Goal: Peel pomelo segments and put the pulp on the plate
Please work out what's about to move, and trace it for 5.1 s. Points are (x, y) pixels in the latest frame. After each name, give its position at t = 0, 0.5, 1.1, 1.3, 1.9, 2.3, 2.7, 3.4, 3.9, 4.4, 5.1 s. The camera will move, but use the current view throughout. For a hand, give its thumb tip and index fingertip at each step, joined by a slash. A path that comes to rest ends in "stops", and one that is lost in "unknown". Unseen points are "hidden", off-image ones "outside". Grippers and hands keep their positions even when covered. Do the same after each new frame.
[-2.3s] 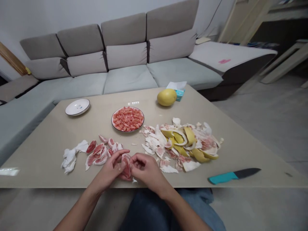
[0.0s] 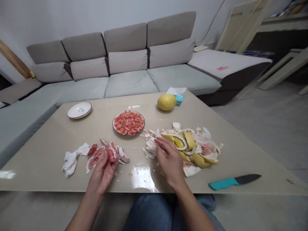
pink pomelo segment: (111, 155) (121, 159) (126, 158) (125, 160) (125, 163) (123, 165) (124, 164) (123, 164) (123, 165) (118, 162) hidden
chunk of pink pomelo pulp: hidden hidden hidden hidden hidden hidden hidden hidden (131, 166) (143, 156) (132, 165)
left hand: (109, 152)/(109, 145) (123, 154)/(117, 149) (126, 161)/(124, 150) (126, 163)/(124, 154) (126, 164)/(125, 160) (124, 165)/(121, 163) (125, 166)/(122, 163) (123, 163)/(124, 162) (122, 162)/(123, 161) (118, 161)/(117, 160) (127, 170)/(131, 163)
right hand: (158, 145)/(154, 140) (133, 164)/(129, 161) (132, 163)/(129, 154) (131, 166)/(129, 154) (130, 167)/(128, 162) (130, 167)/(128, 163) (129, 168)/(127, 161) (131, 167)/(132, 166) (130, 170)/(128, 165) (144, 153)/(143, 150) (134, 159)/(134, 154)

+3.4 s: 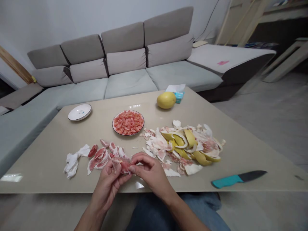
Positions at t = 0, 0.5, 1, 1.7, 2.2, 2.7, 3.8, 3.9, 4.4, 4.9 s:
pink pomelo segment: (122, 164) (121, 165) (117, 163) hidden hidden hidden (132, 165) stops
chunk of pink pomelo pulp: hidden (130, 166) (142, 156) (131, 165) (130, 164) (131, 165) (135, 159) stops
left hand: (122, 163)/(123, 162) (121, 162)/(122, 161) (117, 161)/(117, 160) (127, 170)/(131, 163) (128, 161)/(130, 160) (128, 160)/(131, 161) (134, 156)/(133, 156) (133, 156)/(132, 155) (133, 160)/(131, 158) (132, 157)/(129, 154)
right hand: (129, 167)/(131, 166) (129, 170)/(127, 165) (143, 153)/(141, 150) (133, 159)/(133, 154) (133, 164)/(130, 163) (134, 163)/(131, 162) (138, 154)/(136, 155) (135, 156)/(134, 155) (135, 159)/(133, 159) (137, 155)/(136, 156)

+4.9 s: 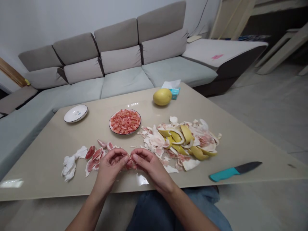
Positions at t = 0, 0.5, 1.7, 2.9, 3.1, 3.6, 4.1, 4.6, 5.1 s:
chunk of pink pomelo pulp: (131, 159) (138, 153) (139, 150) (132, 165) (132, 165) (128, 164) (129, 165) (122, 165) (126, 161)
left hand: (128, 157)/(126, 154) (124, 156)/(122, 152) (134, 137)/(136, 134) (131, 160)/(131, 153) (131, 161)/(131, 153) (127, 159)/(128, 152) (129, 160)/(129, 154) (130, 164)/(131, 158) (131, 160)/(132, 156)
right hand: (133, 155)/(132, 155) (140, 149)/(137, 152) (140, 147)/(138, 144) (136, 161)/(132, 165) (137, 161)/(134, 166) (134, 163)/(127, 161) (134, 163)/(130, 166) (140, 159)/(138, 163) (138, 161)/(135, 164)

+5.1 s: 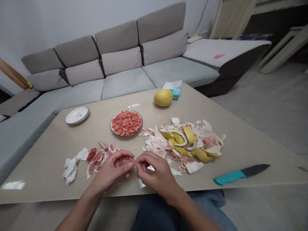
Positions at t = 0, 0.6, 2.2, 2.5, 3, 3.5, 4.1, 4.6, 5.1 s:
pink pomelo segment: (128, 170) (128, 170) (128, 170) (128, 170) (128, 170) (128, 170) (127, 169) (116, 172) (109, 182)
chunk of pink pomelo pulp: (127, 164) (118, 166) (117, 166) (115, 169) (118, 126) hidden hidden hidden hidden
left hand: (133, 163)/(134, 158) (133, 165)/(130, 165) (117, 154)/(123, 156) (113, 155)/(116, 158) (118, 116)/(121, 116) unknown
right hand: (139, 164)/(136, 167) (146, 157)/(142, 159) (158, 142)/(156, 142) (156, 143)/(154, 143) (151, 147)/(147, 138) (143, 146)/(140, 145) (128, 171)/(131, 170) (121, 174)/(121, 167) (113, 189)/(112, 176)

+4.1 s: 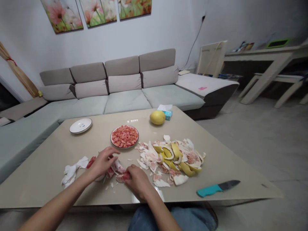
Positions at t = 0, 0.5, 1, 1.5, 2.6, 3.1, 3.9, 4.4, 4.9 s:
pink pomelo segment: (123, 176) (115, 175) (111, 179) (109, 182) (110, 179) (109, 173) (106, 176) (102, 177) (102, 176)
left hand: (117, 156)/(121, 154) (112, 180)/(111, 170) (112, 182)/(112, 176) (111, 185)/(113, 180) (113, 181)/(110, 176) (109, 174)/(110, 171) (106, 176)/(107, 173) (103, 176)/(103, 174) (104, 176)/(104, 173)
right hand: (124, 179)/(126, 178) (118, 178)/(119, 172) (113, 186)/(113, 176) (114, 185)/(112, 183) (117, 173)/(117, 174) (118, 170)/(118, 169) (117, 177)/(117, 177) (111, 184)/(112, 174) (118, 170)/(119, 169)

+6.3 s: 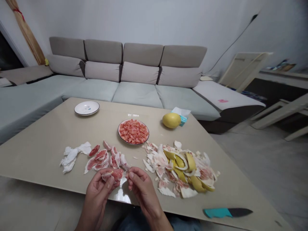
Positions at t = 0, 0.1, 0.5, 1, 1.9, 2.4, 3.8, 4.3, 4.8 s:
pink pomelo segment: (113, 175) (112, 174) (100, 170) (107, 177) (125, 182) (134, 180) (151, 172) stops
small piece of pink pomelo pulp: (130, 178) (130, 178) (136, 172) (139, 132) hidden hidden hidden hidden hidden
left hand: (116, 177)/(113, 170) (115, 177)/(112, 171) (103, 174)/(100, 167) (111, 176)/(107, 168) (127, 185)/(125, 169) (135, 184)/(138, 173) (153, 174)/(156, 162) (155, 175)/(157, 162) (153, 173)/(154, 163)
right hand: (129, 173)/(128, 172) (129, 173)/(128, 172) (135, 169)/(134, 167) (140, 131)/(136, 129) (134, 190)/(130, 182) (144, 187)/(139, 186) (159, 177)/(156, 179) (160, 176)/(157, 178) (158, 175)/(155, 175)

